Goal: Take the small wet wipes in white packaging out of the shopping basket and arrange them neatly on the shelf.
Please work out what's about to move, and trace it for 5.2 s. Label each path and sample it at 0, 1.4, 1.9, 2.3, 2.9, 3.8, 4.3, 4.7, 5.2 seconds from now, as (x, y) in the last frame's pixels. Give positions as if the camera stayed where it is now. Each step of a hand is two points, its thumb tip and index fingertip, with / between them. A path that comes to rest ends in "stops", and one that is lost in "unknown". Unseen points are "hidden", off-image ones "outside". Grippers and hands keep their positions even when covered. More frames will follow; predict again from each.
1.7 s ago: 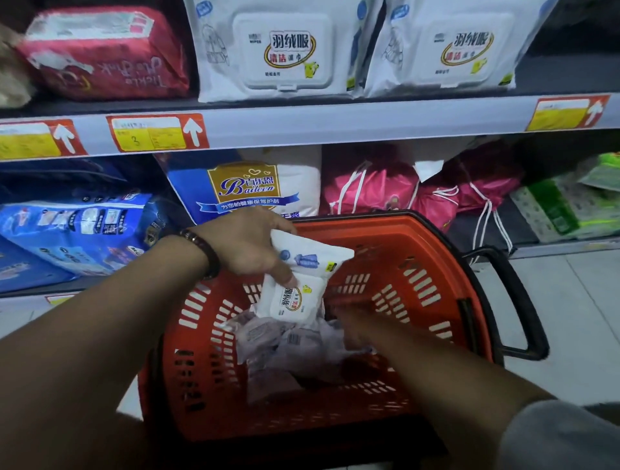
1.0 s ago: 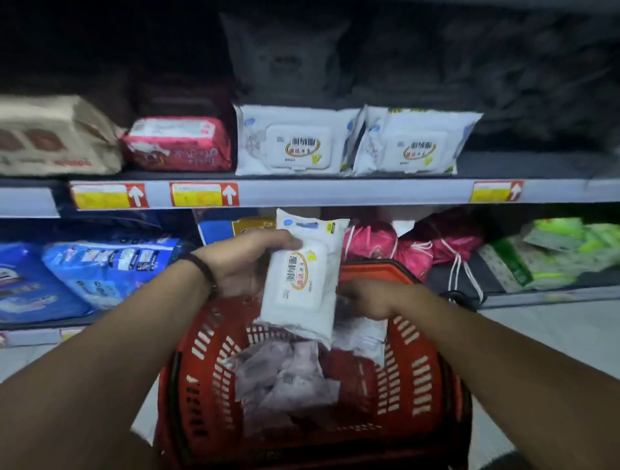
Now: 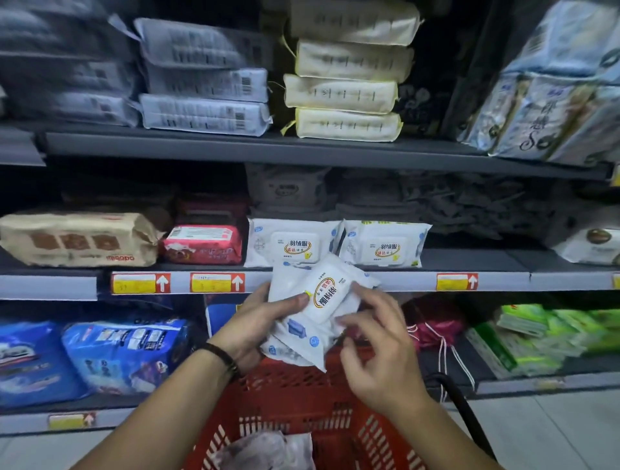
small white wet wipe pack: (285, 296) (324, 343) (397, 282) (396, 275) (443, 266) (447, 240) (453, 238) stops
small white wet wipe pack: (323, 308) (374, 313) (477, 238) (459, 239) hidden hidden hidden hidden hidden
small white wet wipe pack: (250, 454) (250, 454) (250, 454) (250, 454) (250, 454) (250, 454) (250, 454) (250, 454) (271, 451)
left hand: (311, 303)/(301, 287) (366, 308)/(372, 289) (429, 287)/(412, 265) (412, 278)/(413, 251) (460, 265)/(457, 246) (470, 280)/(455, 252) (468, 289)/(461, 264) (348, 391)/(346, 392) (273, 463)/(260, 421)
right hand: (347, 335)/(342, 319) (376, 340)/(393, 270) (467, 245)/(509, 232) (442, 237)/(488, 233) (512, 221)/(509, 225) (474, 246)/(486, 229) (472, 264)/(473, 245) (373, 353)/(380, 356) outside

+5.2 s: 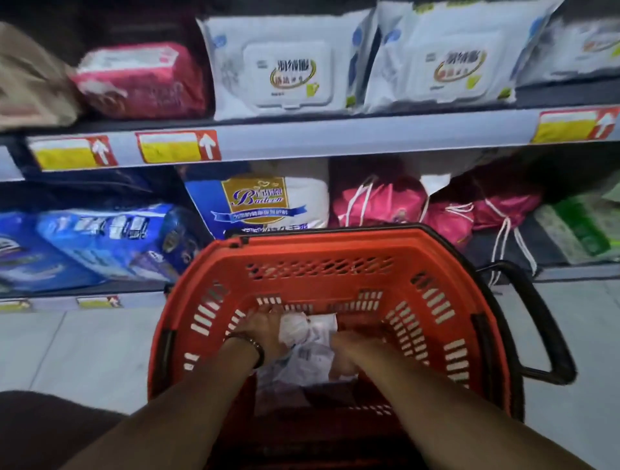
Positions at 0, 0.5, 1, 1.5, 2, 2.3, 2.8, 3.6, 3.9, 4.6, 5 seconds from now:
small white wet wipe pack: (289, 334) (284, 338) (279, 292) (320, 260) (269, 204) (255, 178) (225, 124) (217, 60) (298, 18) (550, 33) outside
small white wet wipe pack: (312, 363) (315, 357) (379, 329) (364, 247) (363, 211) (368, 191) (443, 134) (360, 147) (426, 147) (608, 47) (593, 49)
left hand: (291, 346)/(278, 307) (312, 342)/(289, 326) (298, 273)/(299, 278) (335, 190)/(357, 210) (314, 164)/(267, 160) (274, 179)/(283, 160) (238, 126)/(255, 116) (302, 107)/(281, 82) (339, 67)/(341, 61) (505, 66)/(473, 45) (554, 93)/(530, 77)
right hand: (328, 379)/(334, 351) (324, 363)/(321, 338) (353, 313)/(372, 303) (344, 208)/(334, 209) (344, 208)/(340, 206) (373, 169)/(384, 140) (475, 107)/(496, 87) (318, 167)/(418, 81) (421, 152)/(517, 77) (604, 51)/outside (588, 60)/outside

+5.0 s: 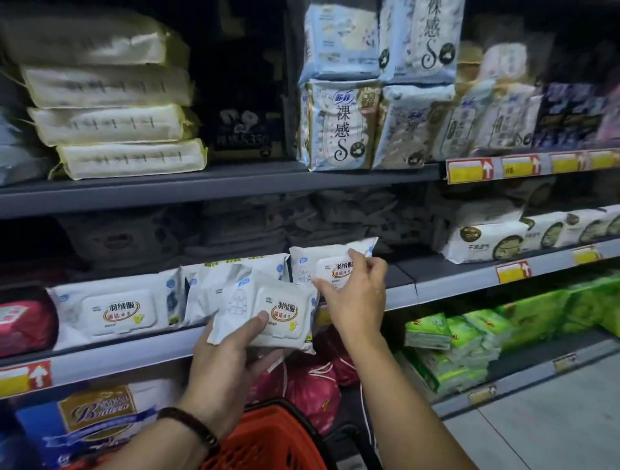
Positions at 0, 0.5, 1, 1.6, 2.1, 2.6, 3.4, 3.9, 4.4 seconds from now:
small white wet wipe pack: (265, 310) (337, 277) (423, 261) (412, 246) (401, 237) (400, 242) stops
left hand: (265, 318)/(264, 304) (334, 288)/(334, 275) (350, 311)/(365, 290) (346, 314)/(355, 288) (344, 316)/(354, 292) (322, 411)/(329, 378) outside unknown
right hand: (315, 280)/(349, 252) (342, 277)/(363, 274) (403, 270)/(449, 244) (391, 254)/(432, 233) (386, 252)/(412, 240) (344, 337)/(346, 333) outside unknown

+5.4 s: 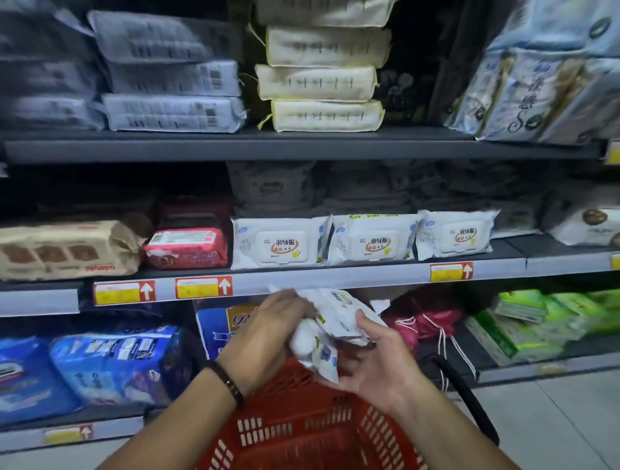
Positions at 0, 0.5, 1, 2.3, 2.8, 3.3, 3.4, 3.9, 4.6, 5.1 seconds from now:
small white wet wipe pack: (344, 313) (344, 305) (353, 284) (532, 269) (549, 220) (520, 228) (525, 227) hidden hidden hidden
small white wet wipe pack: (312, 344) (310, 345) (282, 294) (451, 260) (493, 243) (495, 249) (499, 245) (574, 228) (545, 230) (541, 227)
left hand: (285, 334)/(317, 313) (282, 313)/(292, 297) (304, 299)/(300, 281) (456, 270)/(450, 263) (490, 245)/(481, 241) (489, 246)/(478, 242) (487, 243)/(480, 239) (565, 238)/(566, 225) (508, 236)/(536, 218) (533, 277)/(547, 236)
right hand: (348, 313)/(329, 325) (356, 318)/(345, 301) (354, 294)/(365, 292) (512, 266)/(563, 250) (530, 216)/(578, 209) (504, 225)/(536, 214) (526, 216)/(550, 211) (596, 243)/(601, 225) (558, 236)/(578, 224) (550, 245)/(568, 229)

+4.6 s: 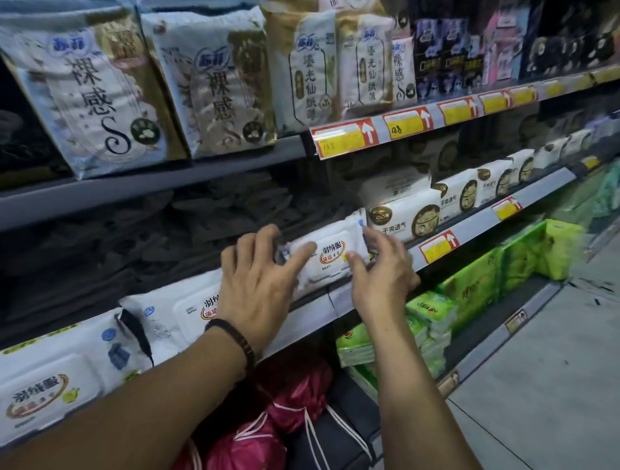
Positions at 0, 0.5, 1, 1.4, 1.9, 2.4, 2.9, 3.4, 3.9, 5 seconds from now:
small white wet wipe pack: (184, 310) (184, 310) (184, 310) (184, 310) (200, 302) (207, 299) (221, 305) stops
left hand: (287, 278)/(304, 246) (333, 323)/(325, 263) (331, 328)/(320, 261) (284, 369)/(293, 303) (207, 402)/(205, 319) (210, 404)/(214, 307) outside/(27, 447) outside/(47, 391) outside outside
right hand: (349, 253)/(362, 232) (343, 269)/(355, 241) (326, 269)/(329, 245) (319, 281)/(329, 251) (212, 368)/(222, 316) (209, 353)/(213, 307) (48, 450)/(66, 401) (59, 468)/(94, 374) outside outside

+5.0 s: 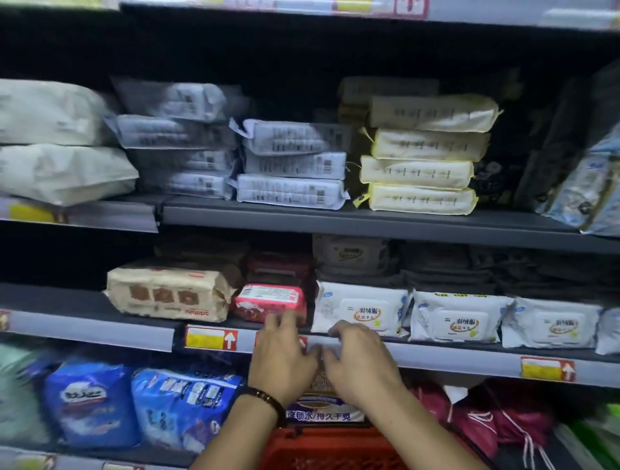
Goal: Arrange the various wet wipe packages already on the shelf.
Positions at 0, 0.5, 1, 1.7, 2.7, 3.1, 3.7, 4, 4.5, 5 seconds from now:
pink wet wipe pack: (270, 302) (271, 303) (271, 300) (269, 290) (274, 292) (271, 299) stops
left hand: (316, 346)/(302, 322) (266, 329)/(253, 314) (264, 336)/(243, 292) (258, 318)/(234, 259) (252, 305)/(229, 265) (255, 328)/(238, 277) (213, 312)/(203, 302) (148, 307)/(120, 292) (124, 303)/(103, 270) (130, 310)/(112, 290)
right hand: (324, 344)/(330, 330) (285, 312)/(293, 321) (302, 291)/(301, 313) (256, 315)/(305, 289) (277, 309)/(289, 297) (280, 321)/(290, 307) (241, 325)/(251, 318) (198, 313)/(203, 320) (189, 305)/(191, 298) (186, 305)/(201, 298)

